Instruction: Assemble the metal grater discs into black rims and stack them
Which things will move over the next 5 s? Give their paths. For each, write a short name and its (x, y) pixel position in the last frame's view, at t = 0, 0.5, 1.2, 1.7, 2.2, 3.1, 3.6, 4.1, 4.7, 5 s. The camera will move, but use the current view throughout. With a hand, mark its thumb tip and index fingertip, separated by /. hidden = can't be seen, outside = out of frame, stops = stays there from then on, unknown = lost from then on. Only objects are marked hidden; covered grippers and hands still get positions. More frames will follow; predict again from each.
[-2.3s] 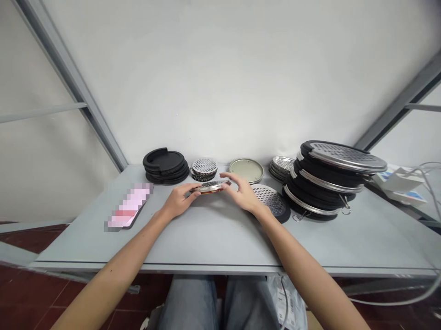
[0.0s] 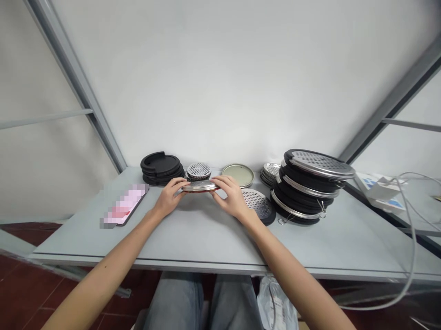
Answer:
round perforated metal grater disc: (201, 186) (204, 187) (209, 193) (208, 194) (210, 194) (210, 194) (210, 193) (215, 180) (217, 177) (208, 189)
black plastic rim holder: (161, 163) (161, 163) (161, 163) (161, 163) (161, 163) (146, 159) (149, 158) (171, 212) (195, 199) (195, 197)
left hand: (187, 190)/(191, 184) (186, 194)/(193, 188) (185, 190)/(188, 188) (188, 192)/(190, 192) (147, 172)/(150, 163) (144, 167)/(142, 162) (140, 172)/(143, 169) (153, 225)/(163, 218) (191, 219)/(195, 201) (195, 206)/(194, 183)
right hand: (214, 191)/(208, 180) (198, 199)/(189, 193) (212, 205)/(203, 199) (206, 208)/(205, 206) (207, 206)/(205, 205) (206, 206)/(204, 203) (204, 207)/(203, 200) (223, 184)/(218, 176) (226, 184)/(220, 175) (213, 197)/(206, 190)

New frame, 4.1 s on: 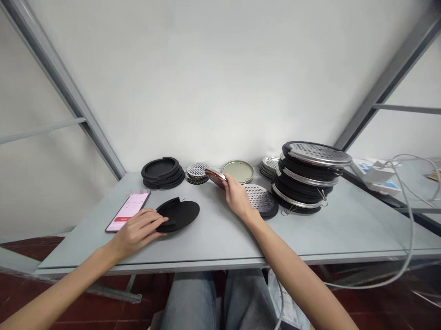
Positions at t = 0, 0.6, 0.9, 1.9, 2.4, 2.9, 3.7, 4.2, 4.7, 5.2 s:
round perforated metal grater disc: (217, 179) (219, 176) (211, 189) (207, 195) (205, 194) (204, 193) (203, 195) (199, 196) stops
black plastic rim holder: (177, 215) (199, 200) (199, 198) (199, 199) (198, 198) (199, 195) (198, 199) stops
left hand: (160, 229)/(169, 221) (197, 220)/(199, 201) (199, 206)/(196, 184) (196, 206)/(195, 195) (193, 200)/(194, 193) (189, 196)/(192, 192) (193, 214)/(193, 187) stops
right hand: (225, 183)/(220, 175) (229, 182)/(222, 174) (217, 196)/(209, 190) (213, 199)/(216, 187) (213, 198)/(214, 188) (212, 198)/(214, 186) (212, 198)/(213, 186) (212, 199)/(212, 187) (212, 197)/(216, 184) (214, 196)/(215, 185)

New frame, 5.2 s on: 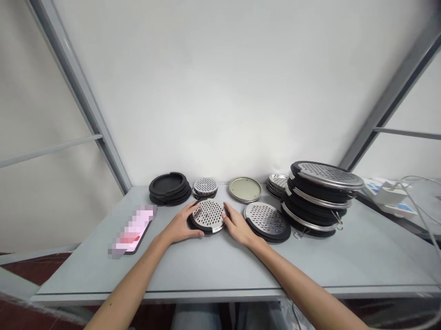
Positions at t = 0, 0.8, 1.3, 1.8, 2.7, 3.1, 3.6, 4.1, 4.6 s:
round perforated metal grater disc: (208, 214) (208, 214) (208, 215) (208, 210) (240, 207) (263, 212) stops
black plastic rim holder: (207, 218) (207, 218) (206, 219) (206, 214) (236, 208) (262, 215) stops
left hand: (203, 235)/(201, 205) (203, 238)/(202, 208) (203, 239)/(202, 207) (202, 224)/(201, 205) (187, 206)/(195, 204) (189, 208)/(196, 209) (190, 207)/(196, 212) stops
right hand: (222, 214)/(223, 202) (219, 219)/(220, 203) (217, 223)/(219, 204) (214, 229)/(215, 207) (246, 216)/(243, 201) (272, 225)/(262, 213) (266, 229)/(251, 218) (256, 230)/(253, 217) (255, 231)/(251, 218)

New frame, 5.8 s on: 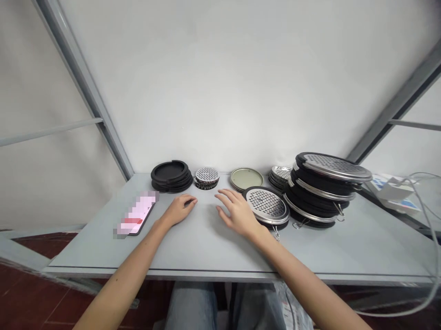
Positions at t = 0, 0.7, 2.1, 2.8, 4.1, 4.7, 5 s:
greenish round metal tray: (247, 178) (247, 178) (233, 158) (212, 201) (212, 202) (218, 202) (217, 203)
left hand: (196, 201)/(199, 202) (194, 199)/(197, 199) (188, 195)/(192, 194) (198, 205)/(199, 199) (200, 218)/(204, 200) (204, 220)/(209, 210) (205, 221)/(208, 208)
right hand: (219, 207)/(214, 196) (224, 175)/(223, 173) (241, 158)/(239, 159) (226, 205)/(223, 205) (254, 176)/(260, 173) (220, 182)/(216, 173) (214, 182)/(211, 178)

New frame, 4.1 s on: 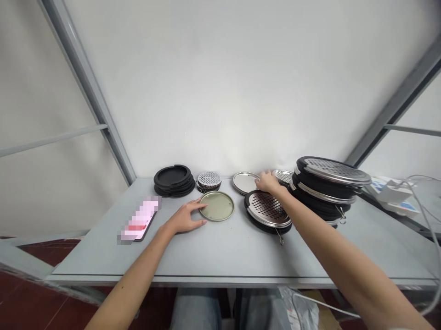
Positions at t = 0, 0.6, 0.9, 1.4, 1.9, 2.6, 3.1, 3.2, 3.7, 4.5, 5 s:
small toothed metal grater disc: (209, 178) (209, 178) (209, 177) (210, 176) (223, 168) (229, 192) (212, 207) stops
left hand: (205, 222)/(208, 204) (209, 224)/(213, 214) (210, 226)/(212, 212) (210, 225)/(213, 213) (211, 221)/(212, 212) (207, 215)/(207, 210) (200, 205)/(200, 202) (202, 209)/(202, 204) (205, 216)/(203, 206) (204, 224)/(202, 202) (205, 222)/(203, 203)
right hand: (256, 180)/(262, 176) (223, 186)/(219, 177) (217, 186)/(214, 182) (222, 179)/(218, 176) (233, 169)/(229, 171) (244, 193)/(240, 194) (227, 210)/(222, 209) (226, 212)/(220, 210) (225, 210)/(221, 208) (224, 212)/(220, 210) (227, 210)/(221, 206)

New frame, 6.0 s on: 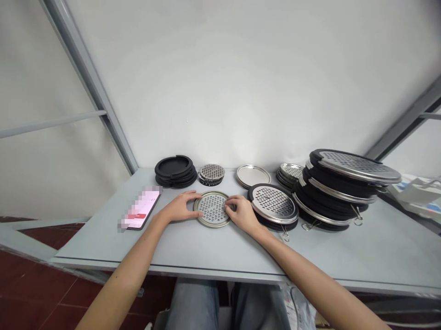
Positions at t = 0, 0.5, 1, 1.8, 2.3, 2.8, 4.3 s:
left hand: (203, 216)/(204, 197) (204, 219)/(204, 199) (203, 220)/(204, 199) (204, 218)/(205, 198) (200, 200)/(201, 196) (203, 214)/(203, 196) (198, 226)/(203, 199)

